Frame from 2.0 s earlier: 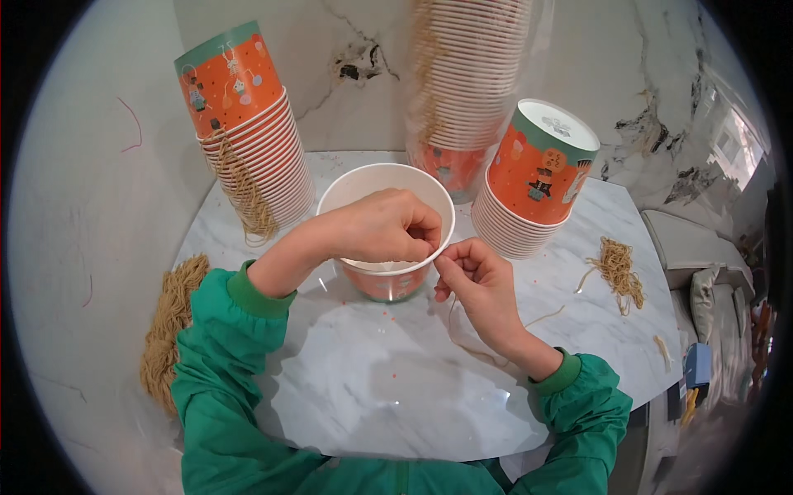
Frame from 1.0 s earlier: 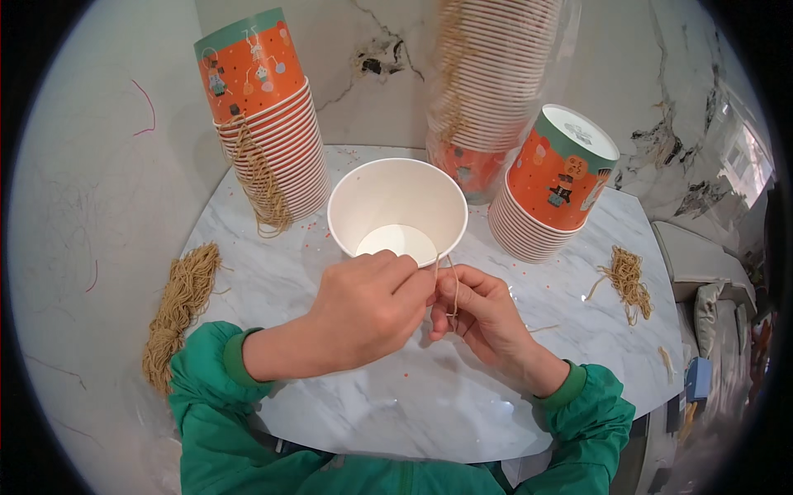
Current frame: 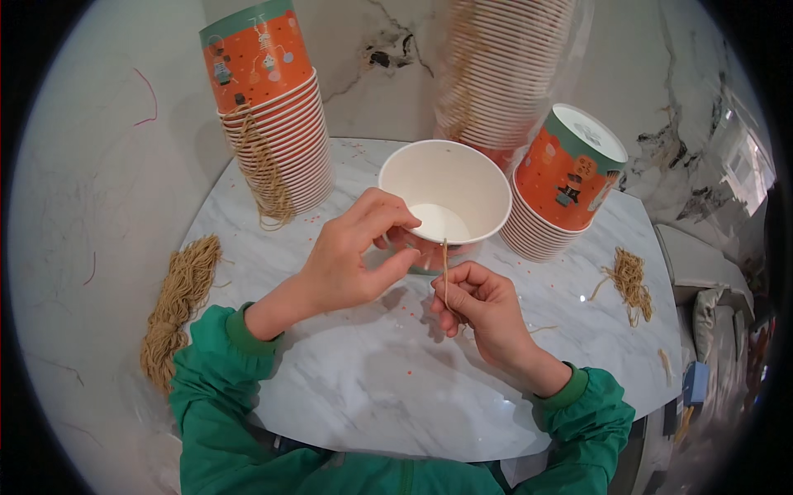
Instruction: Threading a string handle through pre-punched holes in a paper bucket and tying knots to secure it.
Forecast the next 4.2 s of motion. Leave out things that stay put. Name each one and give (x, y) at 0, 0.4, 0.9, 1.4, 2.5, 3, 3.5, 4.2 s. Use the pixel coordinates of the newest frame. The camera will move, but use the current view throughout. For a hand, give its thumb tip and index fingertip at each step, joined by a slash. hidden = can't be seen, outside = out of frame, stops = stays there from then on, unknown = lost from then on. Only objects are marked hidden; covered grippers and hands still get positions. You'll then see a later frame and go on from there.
piece of tan twine: (446, 275) (430, 266) (443, 253) (447, 264) (439, 254) (420, 234) (425, 229) (423, 242)
left hand: (401, 253)/(413, 223) (415, 261)/(416, 241) (439, 265)/(436, 260) (432, 255)/(431, 258) (432, 253)/(432, 258) (420, 237)/(414, 236) (411, 250)/(416, 244) (411, 253)/(412, 241)
right hand: (443, 283)/(437, 288) (425, 275)/(427, 281) (435, 278)/(434, 279) (466, 282)/(467, 272) (439, 273)/(446, 267) (433, 245)/(436, 236) (436, 245)/(439, 236) (433, 252)/(439, 245)

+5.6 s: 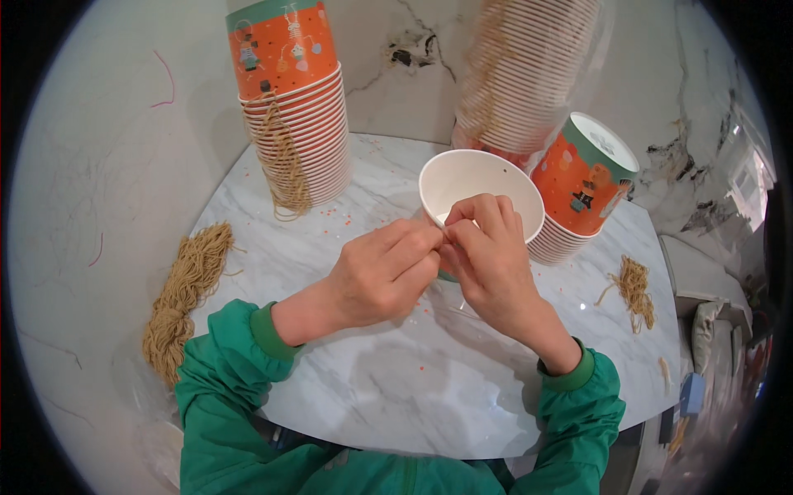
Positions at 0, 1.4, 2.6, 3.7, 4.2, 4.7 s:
piece of tan twine: (444, 231) (440, 246) (462, 269) (455, 268) (454, 277) (453, 276)
left hand: (422, 261)/(424, 256) (429, 242)/(425, 232) (446, 273)/(450, 264) (452, 250)/(453, 252) (444, 240)/(446, 246) (445, 244)/(447, 251)
right hand: (447, 248)/(454, 242) (451, 263)/(451, 250) (467, 283)/(474, 280) (461, 282)/(456, 286) (478, 269)/(463, 276) (459, 285)/(455, 286)

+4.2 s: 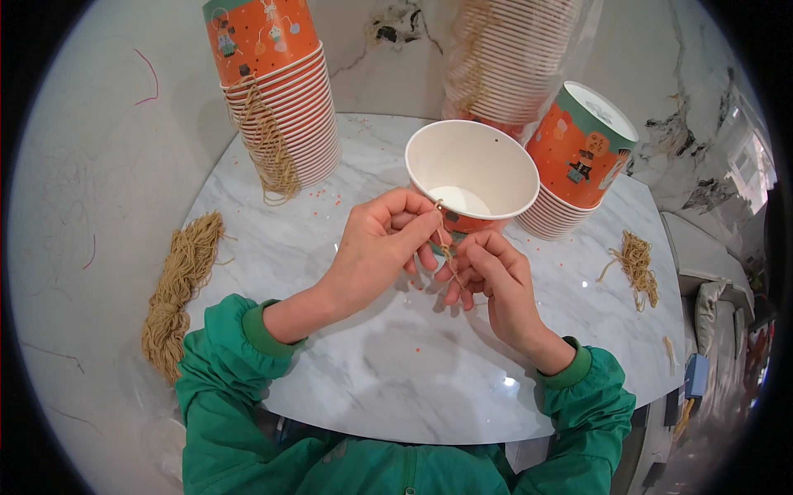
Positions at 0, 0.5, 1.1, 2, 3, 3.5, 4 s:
piece of tan twine: (447, 254) (446, 253) (447, 248) (448, 256) (439, 262) (442, 257) (442, 271)
left hand: (434, 215)/(437, 221) (436, 219)/(439, 227) (445, 241)/(448, 239) (433, 235)/(436, 227) (435, 235)/(435, 228) (435, 229)/(437, 218) (428, 285)/(428, 286)
right hand: (472, 245)/(458, 253) (453, 263)/(450, 263) (451, 264)/(446, 270) (465, 248)/(452, 263) (445, 274)/(435, 283) (446, 275)/(437, 280) (438, 310)/(427, 310)

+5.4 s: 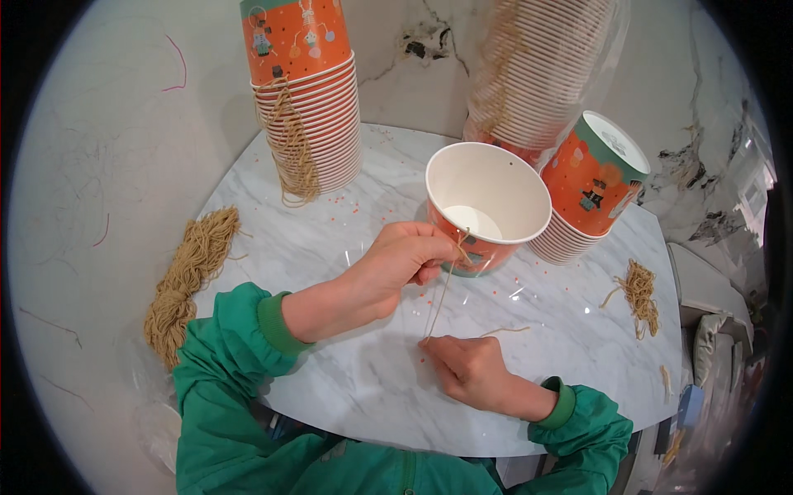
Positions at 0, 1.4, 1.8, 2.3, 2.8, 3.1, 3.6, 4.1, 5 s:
orange paper bucket with white interior: (484, 208) (484, 205) (493, 224) (487, 212) (488, 211) (483, 204) stops
piece of tan twine: (440, 301) (418, 285) (526, 218) (518, 211) (520, 225) (539, 221) (530, 232) (543, 214) (534, 207)
left hand: (452, 250)/(457, 257) (473, 266)/(499, 234) (467, 245)/(448, 232) (453, 210)/(443, 209) (465, 251)/(467, 226) (454, 231)/(447, 199) (502, 310)/(507, 288) (459, 247)/(455, 250) (469, 281)/(464, 281)
right hand: (435, 361)/(426, 347) (464, 344)/(458, 328) (567, 226)/(552, 227) (539, 239)/(531, 231) (522, 250)/(508, 235) (526, 248)/(525, 215) (539, 245)/(522, 238) (562, 233)/(547, 229) (483, 297)/(487, 270)

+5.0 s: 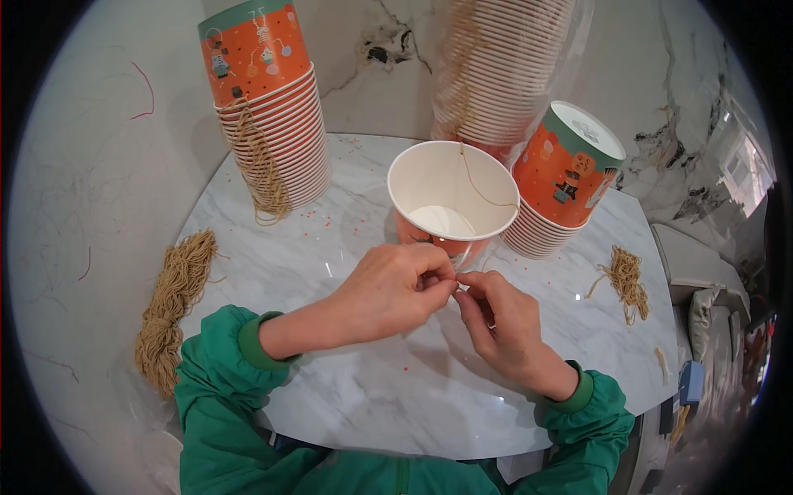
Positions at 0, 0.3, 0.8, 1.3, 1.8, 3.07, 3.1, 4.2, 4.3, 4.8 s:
orange paper bucket with white interior: (451, 207) (451, 207) (451, 207) (451, 207) (451, 207) (435, 209) (435, 209) (412, 214) stops
piece of tan twine: (506, 205) (507, 205) (507, 206) (506, 213) (505, 217) (485, 195) (485, 195) (469, 186) (471, 191) (470, 206)
left hand: (445, 287)/(440, 286) (443, 283)/(436, 283) (432, 277)/(444, 262) (440, 290)/(449, 278) (433, 284)/(437, 274) (433, 252)/(452, 233) (433, 251)/(453, 233) (439, 237)/(428, 235) (434, 233)/(423, 231) (413, 239)/(406, 242)
right hand: (461, 301)/(462, 274) (461, 298)/(464, 283) (463, 290)/(465, 282) (461, 293)/(459, 289) (451, 286)/(449, 288) (465, 247)/(461, 255) (465, 247)/(461, 255) (450, 257)/(450, 261) (449, 261)/(450, 261) (454, 265)/(459, 258)

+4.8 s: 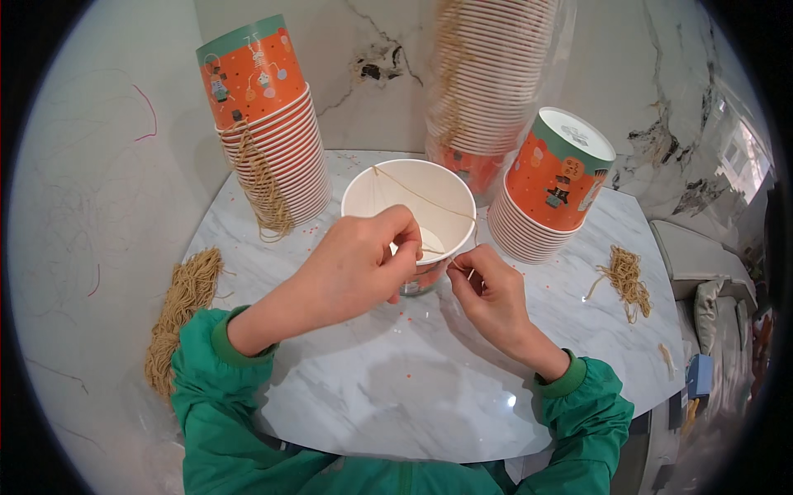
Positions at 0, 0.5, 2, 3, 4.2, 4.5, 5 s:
orange paper bucket with white interior: (409, 226) (423, 208) (431, 209) stops
piece of tan twine: (465, 217) (470, 215) (459, 210) (459, 216) (450, 209) (453, 218) (442, 224)
left hand: (411, 251)/(404, 254) (387, 245)/(387, 238) (426, 241)/(429, 247) (417, 242)/(419, 246) (417, 245)/(417, 246) (426, 245)/(422, 252) (426, 252)/(423, 254)
right hand: (453, 274)/(457, 267) (450, 282)/(453, 275) (430, 263)/(433, 257) (438, 264)/(439, 257) (432, 263)/(434, 257) (430, 274)/(427, 263) (429, 288)/(422, 276)

